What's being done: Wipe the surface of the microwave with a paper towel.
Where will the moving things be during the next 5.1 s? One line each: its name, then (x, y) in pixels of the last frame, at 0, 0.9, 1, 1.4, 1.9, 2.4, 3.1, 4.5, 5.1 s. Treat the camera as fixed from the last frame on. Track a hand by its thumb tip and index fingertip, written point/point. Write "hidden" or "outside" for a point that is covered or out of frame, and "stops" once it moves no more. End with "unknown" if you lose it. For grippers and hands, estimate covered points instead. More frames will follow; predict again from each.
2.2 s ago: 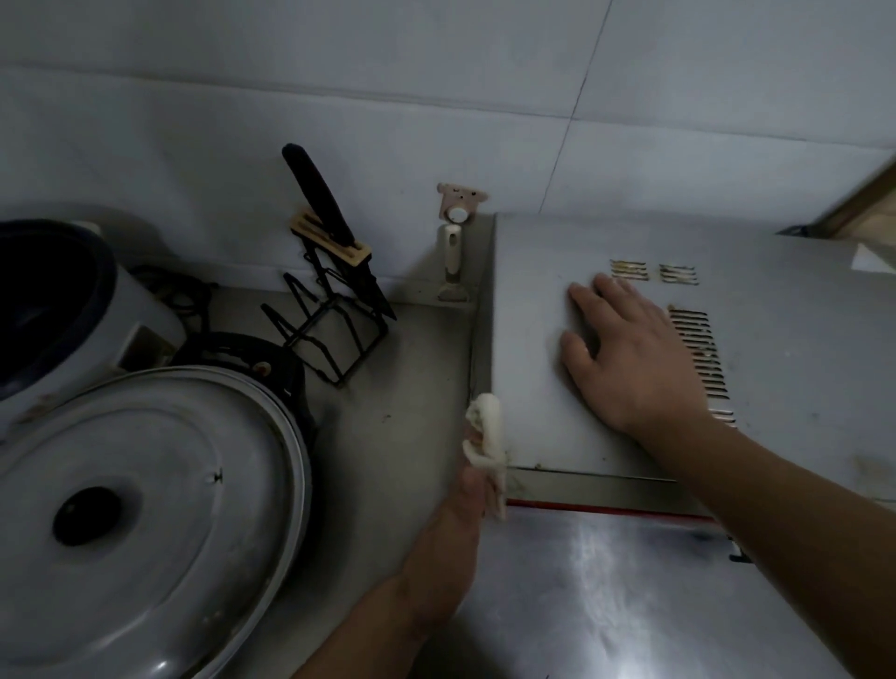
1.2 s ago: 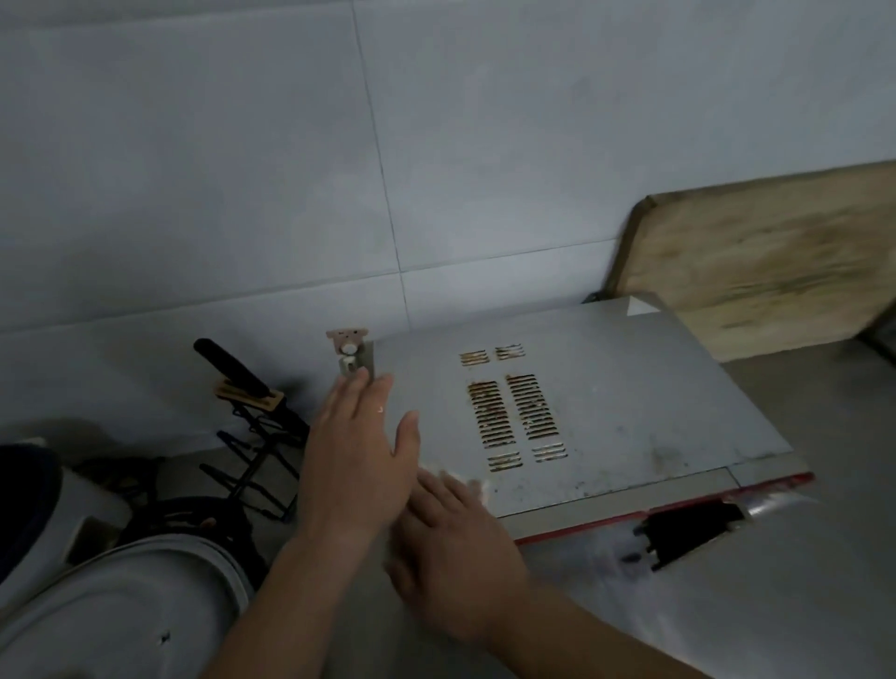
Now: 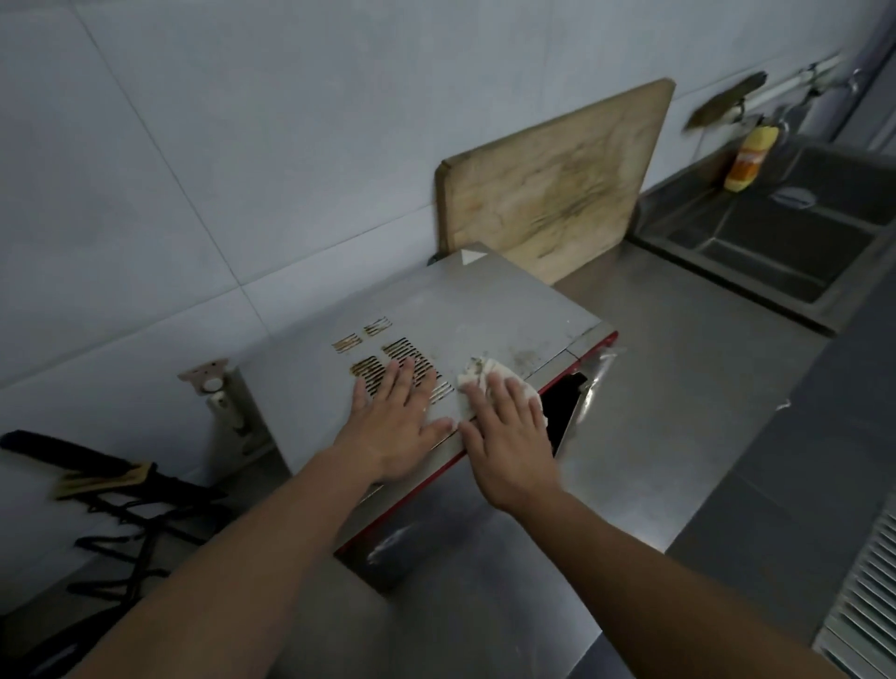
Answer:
crumpled white paper towel: (493, 378) (510, 399) (510, 403) (560, 396) (531, 436) (614, 373) (602, 362) (604, 358) (588, 401)
left hand: (447, 415)/(430, 365) (436, 418)/(438, 372) (436, 417)/(436, 371) (505, 412)/(496, 361) (555, 345)/(547, 312) (569, 333)/(558, 297) stops
right hand: (466, 420)/(475, 377) (470, 442)/(515, 403) (466, 443)/(516, 409) (544, 383)/(551, 390) (498, 438)/(510, 425) (602, 378)/(593, 368) (626, 340)/(573, 351) (588, 372)/(593, 362) (573, 413)/(579, 402)

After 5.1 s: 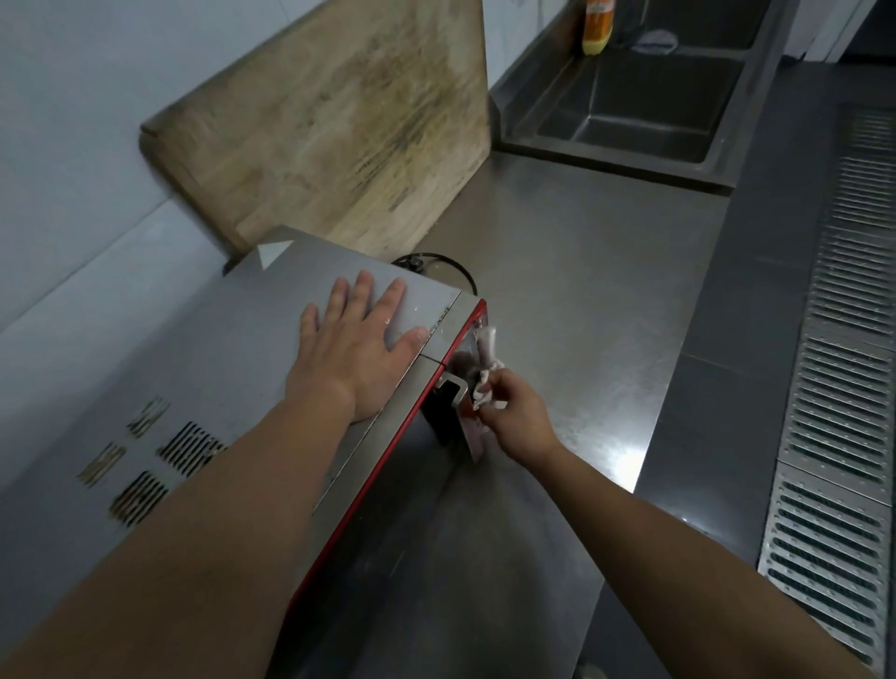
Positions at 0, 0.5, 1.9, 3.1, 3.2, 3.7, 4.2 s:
crumpled white paper towel: (487, 386) (489, 390) (484, 323) (443, 458) (448, 461) (409, 461) (449, 462)
left hand: (418, 326)/(395, 275) (419, 325)/(396, 275) (419, 324)/(397, 274) (284, 568)/(300, 477) (286, 563)/(298, 473) (290, 551)/(294, 469) (296, 541)/(295, 463)
right hand: (475, 408)/(477, 393) (482, 414)/(483, 401) (479, 355)/(476, 338) (426, 482)/(441, 436) (427, 489)/(444, 442) (351, 503)/(405, 444) (429, 471)/(432, 454)

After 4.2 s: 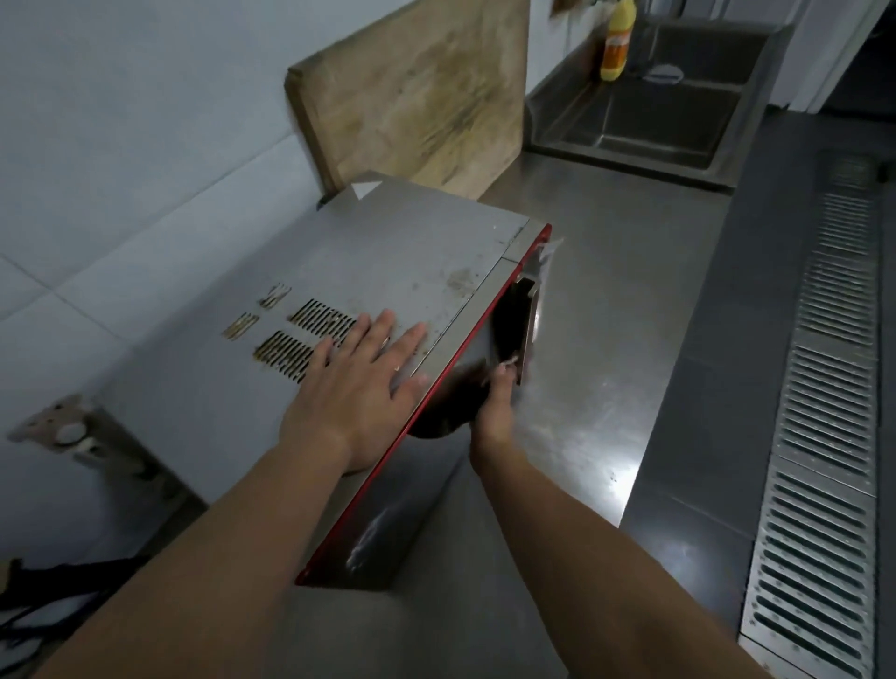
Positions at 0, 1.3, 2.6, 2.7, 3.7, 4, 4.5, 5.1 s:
crumpled white paper towel: (510, 364) (479, 436) (360, 565) (389, 549) (392, 537) (420, 520) (403, 553) (331, 583)
left hand: (420, 367)/(417, 314) (377, 426)/(374, 352) (359, 479)/(367, 400) (354, 475)/(367, 400) (340, 451)/(366, 397) stops
right hand: (499, 361)/(489, 367) (476, 423)/(453, 420) (277, 637)/(345, 565) (330, 592)/(380, 538) (318, 587)/(378, 531) (340, 586)/(410, 511) (399, 571)/(396, 544) (329, 596)/(331, 582)

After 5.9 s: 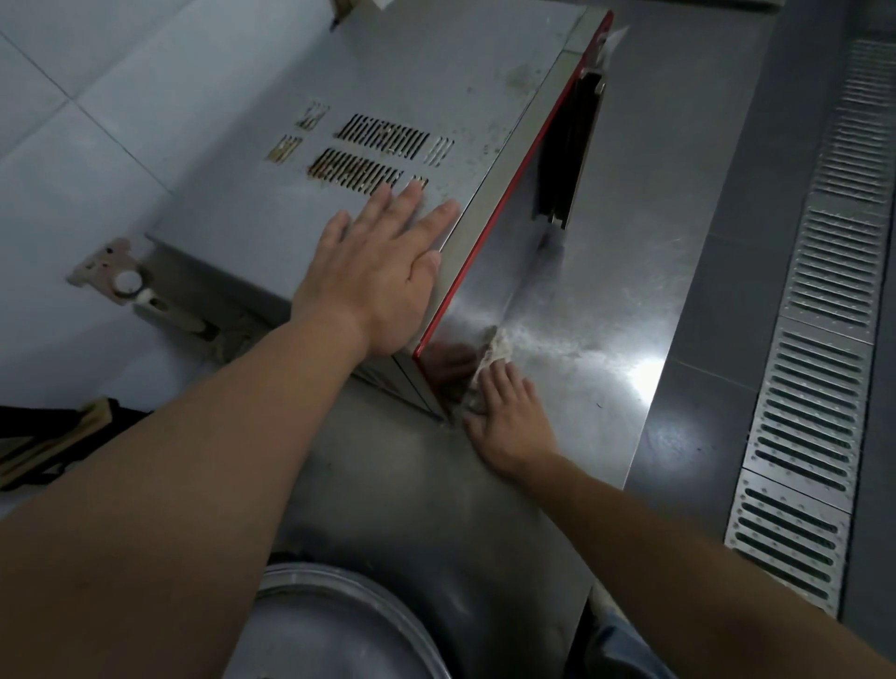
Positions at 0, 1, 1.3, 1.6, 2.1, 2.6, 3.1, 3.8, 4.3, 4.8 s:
crumpled white paper towel: (491, 357) (555, 288) (492, 426) (420, 584) (560, 377) (442, 552) (589, 324) (451, 35) (284, 222) (349, 198)
left hand: (431, 245)/(447, 189) (429, 245)/(447, 190) (427, 246)/(446, 191) (430, 246)/(446, 192) (429, 245)/(445, 190) (429, 244)/(447, 187) (430, 243)/(446, 186) (405, 233)/(412, 197) (67, 288)/(81, 247) (235, 271)/(192, 201)
right hand: (465, 411)/(485, 365) (534, 325)/(561, 294) (449, 445)/(453, 404) (479, 625)/(444, 591) (599, 408)/(577, 382) (486, 572)/(469, 581) (604, 350)/(603, 346) (448, 90)/(431, 57) (326, 215)/(317, 202) (404, 234)/(364, 220)

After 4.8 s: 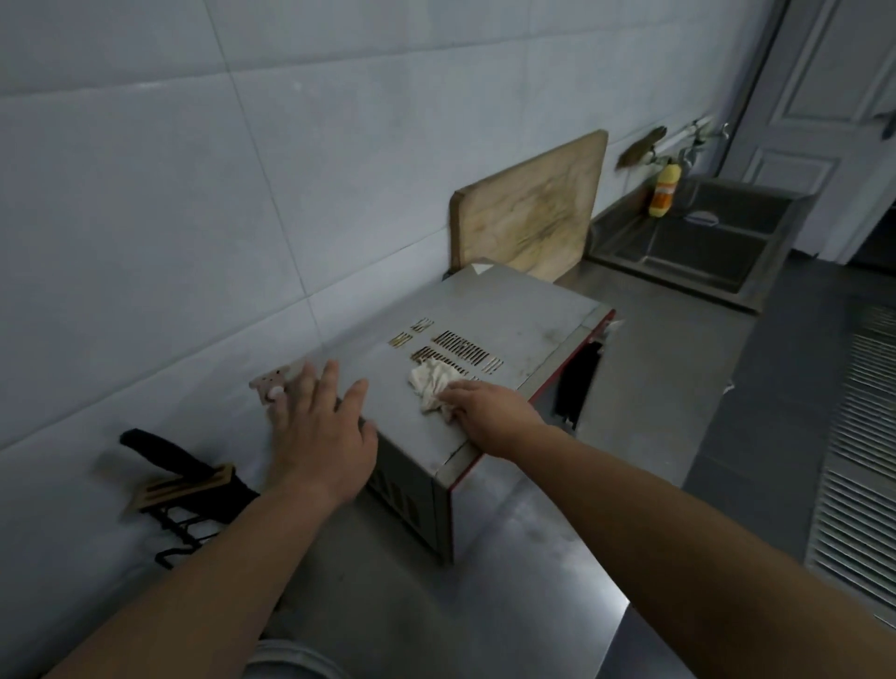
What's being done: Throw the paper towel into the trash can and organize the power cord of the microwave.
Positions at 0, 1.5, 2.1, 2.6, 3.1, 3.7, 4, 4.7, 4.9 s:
crumpled white paper towel: (434, 384) (767, 476) (875, 428) (795, 330) (749, 277) (725, 290) (725, 290) hidden hidden
left hand: (371, 413)/(361, 372) (699, 425)/(677, 420) (823, 359)/(803, 358) (759, 282)/(743, 281) (710, 246)/(699, 249) (701, 230)/(691, 234) (715, 218)/(704, 220) (680, 251)/(661, 254) (667, 284)/(645, 286)
right hand: (460, 412)/(438, 397) (813, 453)/(809, 455) outside (830, 293)/(824, 298) (771, 238)/(768, 241) (739, 243)/(734, 247) (728, 237)/(727, 242) (695, 248)/(686, 253) (683, 266)/(673, 271)

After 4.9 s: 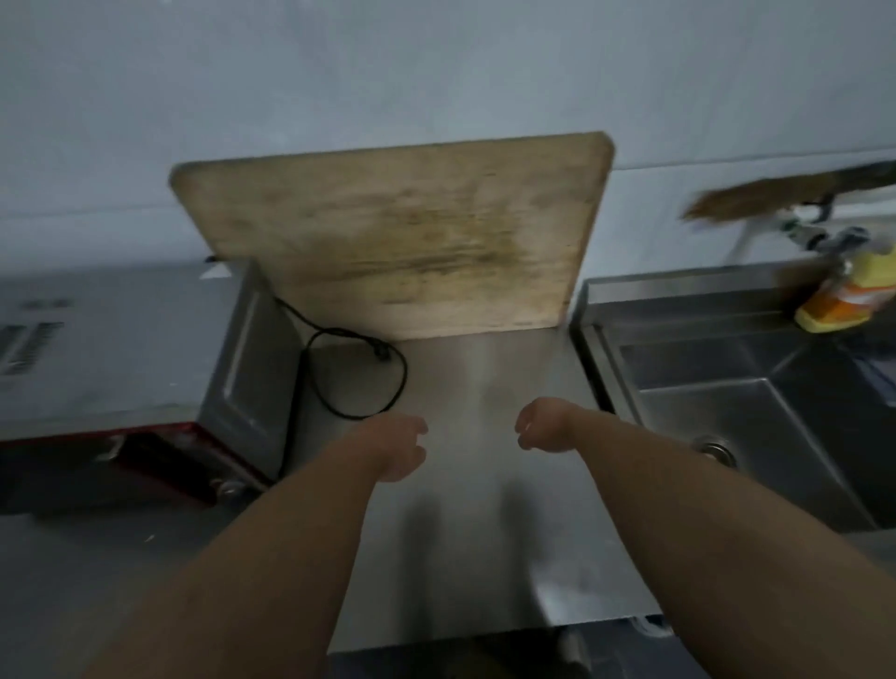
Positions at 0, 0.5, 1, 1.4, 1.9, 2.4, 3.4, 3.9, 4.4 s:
black microwave power cord: (353, 356) (353, 356) (353, 356) (353, 356) (353, 356) (353, 350) (350, 347) (346, 341) (326, 334)
left hand: (423, 445)/(424, 423) (246, 513)/(254, 496) (300, 423)/(305, 422) (334, 364)/(332, 360) (347, 371)/(346, 357) (355, 370)/(351, 358) (380, 358)/(384, 360) (373, 350)/(377, 348) (358, 354)/(363, 357)
right hand: (522, 439)/(526, 432) (366, 461)/(377, 451) (394, 391)/(402, 388) (396, 358)/(401, 358) (389, 350)/(397, 341) (377, 353)/(382, 345) (377, 358)/(377, 352) (372, 351)/(384, 345) (362, 349)/(367, 355)

